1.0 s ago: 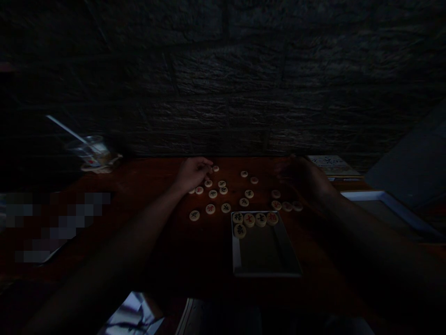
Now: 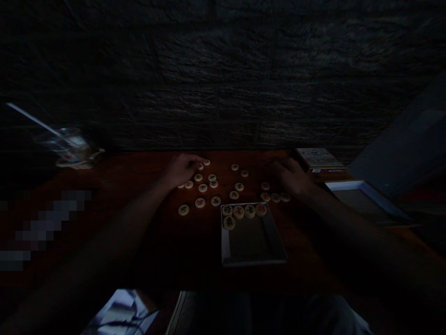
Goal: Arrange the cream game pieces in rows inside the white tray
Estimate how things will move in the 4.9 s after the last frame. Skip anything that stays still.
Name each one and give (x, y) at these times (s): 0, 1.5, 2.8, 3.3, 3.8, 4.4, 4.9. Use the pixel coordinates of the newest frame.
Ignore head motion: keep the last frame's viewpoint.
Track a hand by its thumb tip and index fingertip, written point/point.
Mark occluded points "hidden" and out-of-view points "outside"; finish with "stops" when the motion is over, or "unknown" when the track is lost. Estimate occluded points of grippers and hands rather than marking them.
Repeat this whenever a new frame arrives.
round cream game piece with red character: (275, 197) (274, 195) hidden hidden hidden (237, 172) (234, 176)
left hand: (201, 164)/(208, 163) (190, 151)/(194, 148) (240, 176)/(247, 191) unknown
right hand: (268, 161)/(261, 167) (270, 196)/(266, 187) unknown

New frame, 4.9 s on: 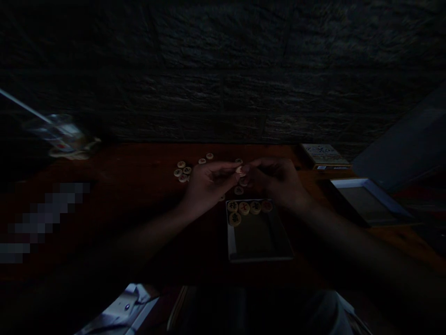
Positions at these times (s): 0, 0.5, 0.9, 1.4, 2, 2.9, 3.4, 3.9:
left hand: (245, 175)/(244, 165) (245, 178)/(242, 168) (247, 181)/(244, 166) (245, 177)/(242, 166) (245, 179)/(242, 163) (240, 172)/(240, 164) (246, 182)/(243, 167) (247, 184)/(244, 169)
right hand: (240, 168)/(239, 174) (237, 171)/(239, 176) (241, 175)/(238, 173) stops

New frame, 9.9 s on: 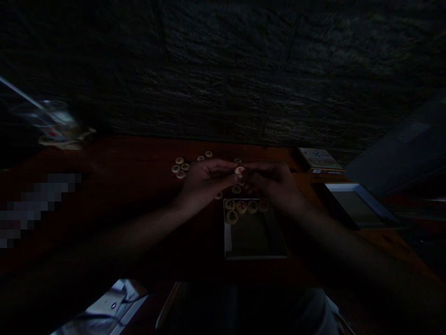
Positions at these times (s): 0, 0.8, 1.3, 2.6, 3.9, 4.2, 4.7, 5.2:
left hand: (244, 177)/(240, 167) (246, 181)/(242, 174) (240, 171)/(239, 164) (243, 172)/(239, 160) (246, 177)/(245, 174) stops
right hand: (239, 174)/(234, 167) (235, 176)/(238, 178) (236, 179)/(235, 167) (239, 182)/(235, 167) stops

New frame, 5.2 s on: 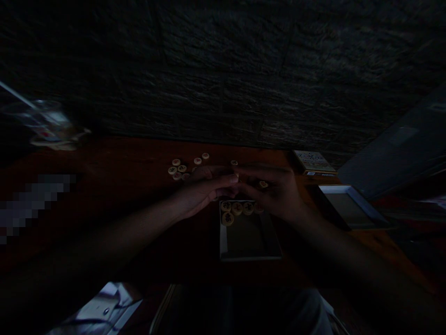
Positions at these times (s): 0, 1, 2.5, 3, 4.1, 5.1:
right hand: (236, 187)/(230, 171) (237, 189)/(230, 169) (246, 186)/(243, 173) (242, 184)/(237, 174) (240, 185)/(233, 169) (236, 189)/(230, 172)

